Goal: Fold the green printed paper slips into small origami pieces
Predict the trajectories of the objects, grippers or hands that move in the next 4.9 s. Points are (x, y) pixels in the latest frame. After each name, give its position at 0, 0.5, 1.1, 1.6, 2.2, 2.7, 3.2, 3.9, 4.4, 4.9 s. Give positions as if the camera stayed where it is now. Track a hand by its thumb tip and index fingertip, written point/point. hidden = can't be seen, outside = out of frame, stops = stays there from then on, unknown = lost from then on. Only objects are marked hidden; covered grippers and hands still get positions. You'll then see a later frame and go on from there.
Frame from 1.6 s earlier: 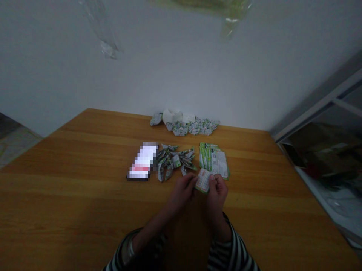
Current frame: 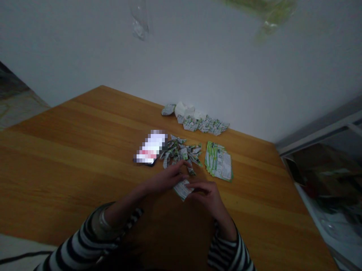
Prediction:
green and white printed paper slip: (183, 189) (188, 186) (187, 174) (188, 174) (188, 177) (187, 178) (187, 177) (187, 180) (192, 172) (188, 178)
left hand: (188, 177)/(192, 170) (190, 167)/(191, 164) (192, 172)/(188, 175) (192, 171)/(185, 177) (190, 173)/(183, 178) (189, 174)/(181, 174) (190, 175)/(183, 164) (186, 173)/(185, 173) (188, 172)/(191, 171) (187, 172)/(183, 165)
right hand: (188, 195)/(187, 187) (196, 179)/(195, 185) (193, 181)/(191, 179) (195, 177)/(197, 174) (193, 178)/(195, 173) (195, 177)/(197, 172) (194, 177)/(196, 170) (190, 179)/(190, 183) (185, 184)/(180, 178) (188, 183)/(187, 177)

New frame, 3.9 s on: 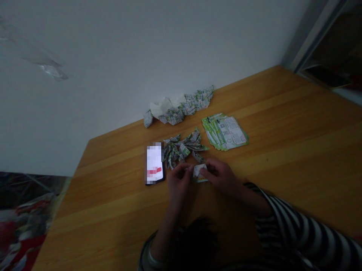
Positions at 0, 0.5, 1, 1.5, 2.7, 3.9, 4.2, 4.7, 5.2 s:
green and white printed paper slip: (199, 173) (199, 163) (198, 171) (203, 160) (205, 159) (198, 171) (197, 167) (200, 170) (199, 175)
left hand: (194, 167)/(194, 168) (194, 166)/(198, 162) (193, 166)/(188, 162) (197, 169)/(197, 165) (197, 166)/(199, 164) (195, 165)/(196, 169) (192, 164)/(195, 170) (199, 169)/(198, 166) (199, 167)/(199, 173)
right hand: (201, 170)/(204, 174) (200, 178)/(192, 176) (200, 176)/(196, 171) (202, 165)/(206, 167) (205, 161)/(210, 166) (199, 169)/(196, 160) (198, 167)/(200, 173) (203, 166)/(204, 165) (203, 172)/(202, 173)

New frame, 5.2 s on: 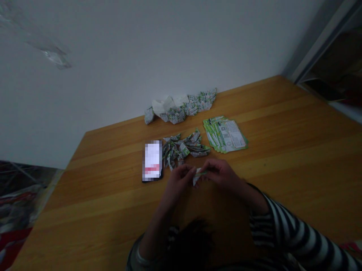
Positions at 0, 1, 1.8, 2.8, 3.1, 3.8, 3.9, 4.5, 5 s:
green and white printed paper slip: (197, 175) (197, 166) (196, 167) (200, 170) (198, 168) (200, 166) (199, 167) (197, 169) (197, 162)
left hand: (198, 167)/(197, 174) (194, 165)/(197, 155) (202, 175)/(196, 154) (192, 169)/(195, 165) (198, 179)/(197, 161) (194, 168)/(196, 160) (191, 165)/(194, 161) (191, 166)/(194, 161) (194, 170)/(192, 160)
right hand: (201, 172)/(201, 174) (198, 168)/(194, 158) (199, 170)/(194, 164) (201, 179)/(195, 160) (202, 174)/(196, 157) (200, 177)/(195, 158) (200, 177)/(195, 159) (203, 166)/(198, 164) (202, 171)/(198, 158)

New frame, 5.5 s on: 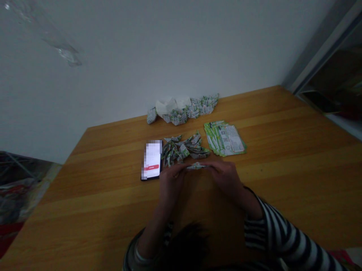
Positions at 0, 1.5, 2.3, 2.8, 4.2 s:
green and white printed paper slip: (197, 166) (202, 171) (202, 173) (203, 175) (199, 168)
left hand: (186, 169)/(191, 164) (199, 171)/(203, 173) (199, 174)/(203, 173) (202, 176)/(208, 167) (199, 169)/(200, 159)
right hand: (208, 166)/(199, 164) (201, 174)/(204, 174) (204, 169)/(208, 172) (204, 173)/(206, 172) (205, 168)/(199, 171)

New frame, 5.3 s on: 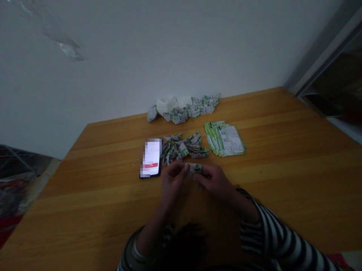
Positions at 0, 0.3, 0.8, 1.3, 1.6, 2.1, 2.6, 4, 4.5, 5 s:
green and white printed paper slip: (193, 169) (192, 175) (194, 167) (197, 178) (196, 177) (196, 177) (196, 170) (196, 167) (194, 165) (197, 167)
left hand: (191, 167)/(189, 171) (190, 164)/(187, 175) (194, 172)/(194, 161) (196, 177)/(200, 171) (198, 189)/(201, 170) (197, 188)/(201, 168) (195, 177)/(200, 166) (191, 162)/(193, 159) (187, 161)/(190, 157) (191, 163)/(194, 159)
right hand: (194, 176)/(193, 177) (192, 181)/(193, 183) (198, 174)/(193, 155) (201, 181)/(193, 167) (202, 187)/(193, 166) (204, 182)/(194, 165) (199, 175)/(196, 166) (202, 166)/(202, 170) (201, 169)/(201, 161) (207, 164)/(206, 166)

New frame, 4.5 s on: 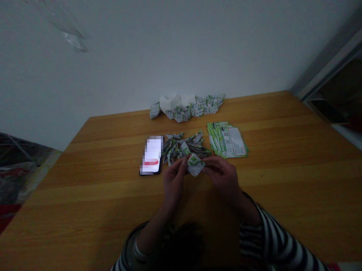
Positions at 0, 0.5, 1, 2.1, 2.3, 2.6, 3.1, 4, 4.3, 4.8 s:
green and white printed paper slip: (195, 165) (198, 166) (200, 166) (202, 173) (194, 170) (191, 172) (197, 165) (203, 164) (203, 172) (201, 167)
left hand: (188, 161)/(191, 157) (193, 163)/(195, 159) (194, 164)/(196, 158) (203, 166)/(206, 169) (191, 160)/(194, 158) (189, 160)/(191, 154) (194, 166)/(196, 165) (199, 166)/(197, 158) (203, 172)/(208, 171) (201, 174)/(203, 162)
right hand: (202, 169)/(202, 161) (208, 164)/(207, 166) (205, 165)/(207, 161) (200, 176)/(196, 165) (199, 179)/(197, 157) (197, 176)/(192, 169) (202, 165)/(201, 166) (206, 163)/(210, 155) (202, 166)/(202, 158) (200, 171)/(195, 156)

